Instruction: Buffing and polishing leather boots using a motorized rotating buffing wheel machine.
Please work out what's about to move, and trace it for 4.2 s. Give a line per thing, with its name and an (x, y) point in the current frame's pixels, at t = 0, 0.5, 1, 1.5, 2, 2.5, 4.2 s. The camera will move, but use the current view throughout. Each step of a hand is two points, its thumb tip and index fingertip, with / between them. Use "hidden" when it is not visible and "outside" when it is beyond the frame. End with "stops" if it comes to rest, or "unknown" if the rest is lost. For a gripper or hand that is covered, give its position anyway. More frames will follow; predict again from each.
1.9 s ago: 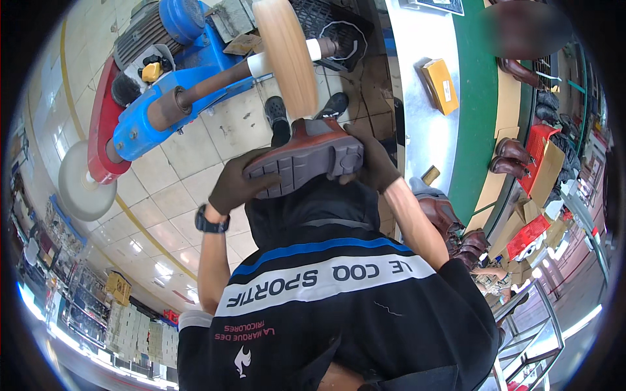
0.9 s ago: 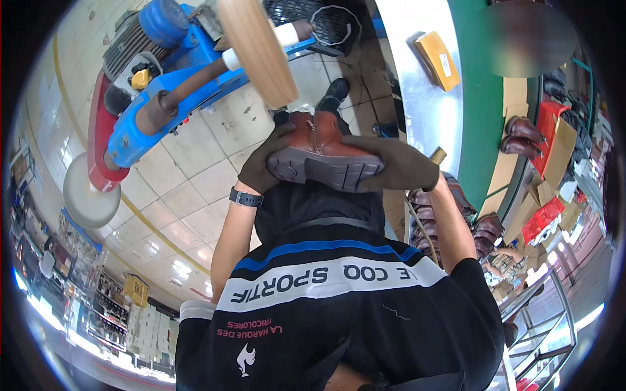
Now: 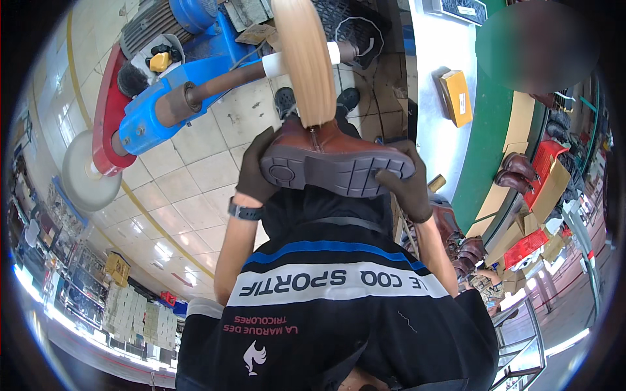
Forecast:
brown leather ankle boot: (333, 159) (333, 148) (335, 139) (336, 143) (345, 166) (324, 154) (335, 168)
left hand: (277, 146)/(281, 132) (299, 128)/(301, 120) (323, 123)/(322, 115) (315, 162)/(313, 151) (328, 140)/(335, 133) (329, 131)/(325, 122) (311, 114)/(301, 95)
right hand: (374, 176)/(386, 154) (370, 162)/(382, 144) (366, 139)/(372, 133) (357, 152)/(357, 158) (362, 200)/(351, 170) (351, 188)/(346, 144) (350, 213)/(356, 167)

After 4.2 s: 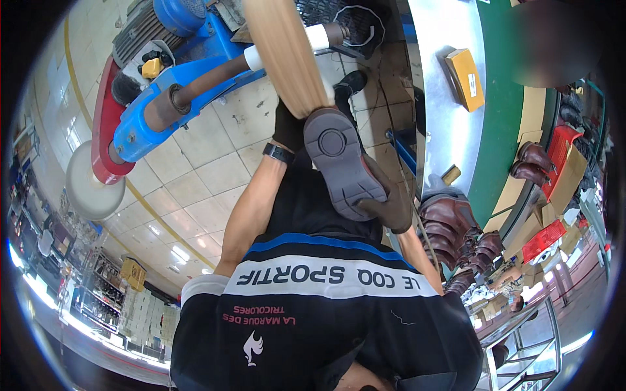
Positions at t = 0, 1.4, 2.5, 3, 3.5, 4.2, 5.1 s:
brown leather ankle boot: (342, 164) (332, 152) (315, 145) (291, 155) (322, 154) (324, 160) (302, 153)
left hand: (316, 108)/(305, 89) (309, 145)/(326, 147) (288, 187)/(280, 143) (273, 158)/(276, 145) (294, 200)/(292, 152) (287, 210)/(289, 161) (269, 196)/(258, 155)
right hand: (359, 212)/(365, 162) (359, 113)/(351, 95) (325, 97)/(305, 97) (316, 123)/(309, 121) (347, 116)/(336, 117) (349, 128)/(338, 119) (349, 123)/(340, 116)

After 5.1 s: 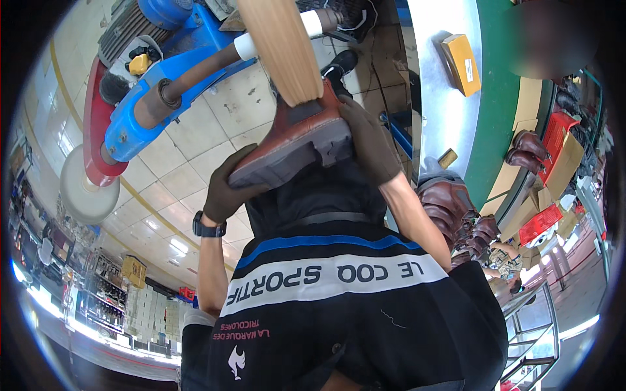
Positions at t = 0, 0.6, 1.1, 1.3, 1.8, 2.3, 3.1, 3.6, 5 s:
brown leather ankle boot: (296, 142) (308, 141) (309, 128) (307, 123) (327, 121) (350, 141) (331, 120) (316, 150) (358, 149)
left hand: (264, 186)/(251, 146) (273, 189)/(263, 146) (277, 161)/(275, 119) (268, 159)/(266, 116) (288, 158)/(268, 121) (307, 175)/(284, 130) (264, 58)/(299, 56) (294, 87)/(327, 93) (336, 107)/(337, 81)
right hand: (343, 109)/(333, 102) (358, 112)/(346, 106) (366, 104)/(349, 101) (358, 101)/(346, 92) (385, 112)/(373, 92) (411, 154)/(400, 127) (317, 154)/(317, 139) (340, 188)/(346, 134) (364, 205)/(379, 152)

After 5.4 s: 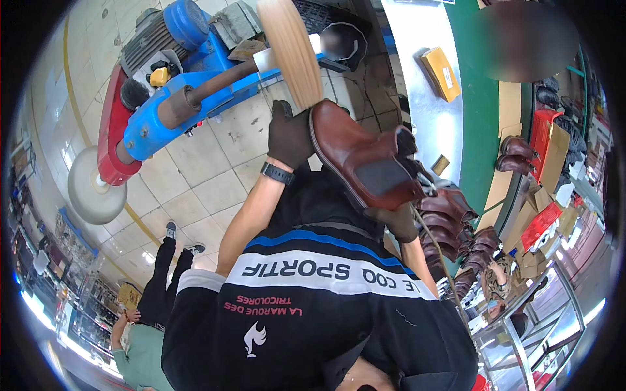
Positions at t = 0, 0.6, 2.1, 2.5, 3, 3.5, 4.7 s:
brown leather ankle boot: (367, 159) (390, 179) (521, 128) stops
brown leather ankle boot: (518, 70) (518, 70) (518, 70) (513, 71) (474, 105) (381, 178) (334, 159)
left hand: (284, 98)/(322, 94) (312, 103)/(357, 130) (407, 115)/(399, 110) (321, 143)/(334, 136) (411, 71)/(410, 78) (321, 136)/(332, 116) (288, 110)/(319, 109)
right hand: (367, 210)/(374, 177) (400, 201)/(404, 176) (505, 116)/(507, 125) (500, 50)/(504, 73) (448, 113)/(474, 96) (409, 218)/(392, 162) (346, 194)/(354, 150)

